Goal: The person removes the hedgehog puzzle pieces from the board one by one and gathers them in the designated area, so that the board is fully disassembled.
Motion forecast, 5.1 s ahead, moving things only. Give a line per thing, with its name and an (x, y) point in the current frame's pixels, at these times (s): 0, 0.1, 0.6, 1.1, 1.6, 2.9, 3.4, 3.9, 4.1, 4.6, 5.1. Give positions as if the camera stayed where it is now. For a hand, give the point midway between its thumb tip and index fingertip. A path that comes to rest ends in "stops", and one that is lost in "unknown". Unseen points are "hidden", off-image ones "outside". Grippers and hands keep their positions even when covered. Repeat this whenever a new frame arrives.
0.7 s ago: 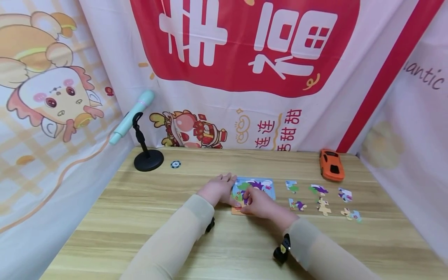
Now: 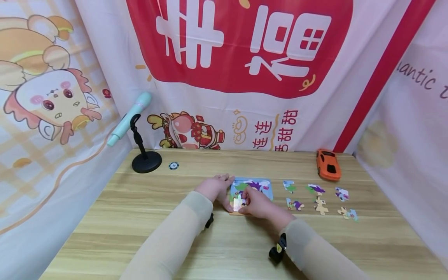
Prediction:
puzzle corner piece with red apples and green grass: (237, 205) (237, 205) (238, 202) (240, 205) (274, 208) (298, 227) stops
right hand: (237, 204) (237, 203) (241, 199) (245, 201) (275, 202) (286, 207) (256, 203) (252, 206) (252, 206) (252, 205) (254, 201)

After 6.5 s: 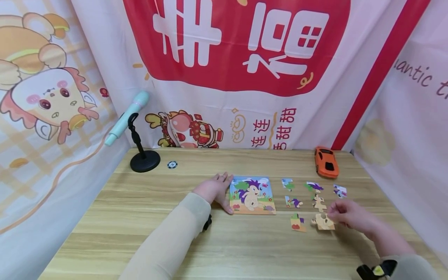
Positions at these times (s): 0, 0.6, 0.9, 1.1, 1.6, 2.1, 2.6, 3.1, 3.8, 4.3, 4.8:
puzzle corner piece with red apple and blue stone: (268, 208) (268, 208) (268, 208) (268, 208) (268, 208) (265, 206) (264, 206) (264, 206) (295, 194) (348, 221) hidden
right hand: (322, 214) (324, 219) (313, 206) (293, 198) (255, 208) (255, 209) (255, 209) (256, 209) (288, 201) (342, 228) unknown

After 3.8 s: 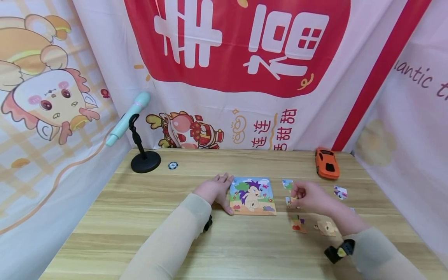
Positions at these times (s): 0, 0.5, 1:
puzzle corner piece with red apple and blue stone: (295, 195) (349, 222) hidden
right hand: (288, 201) (343, 229) unknown

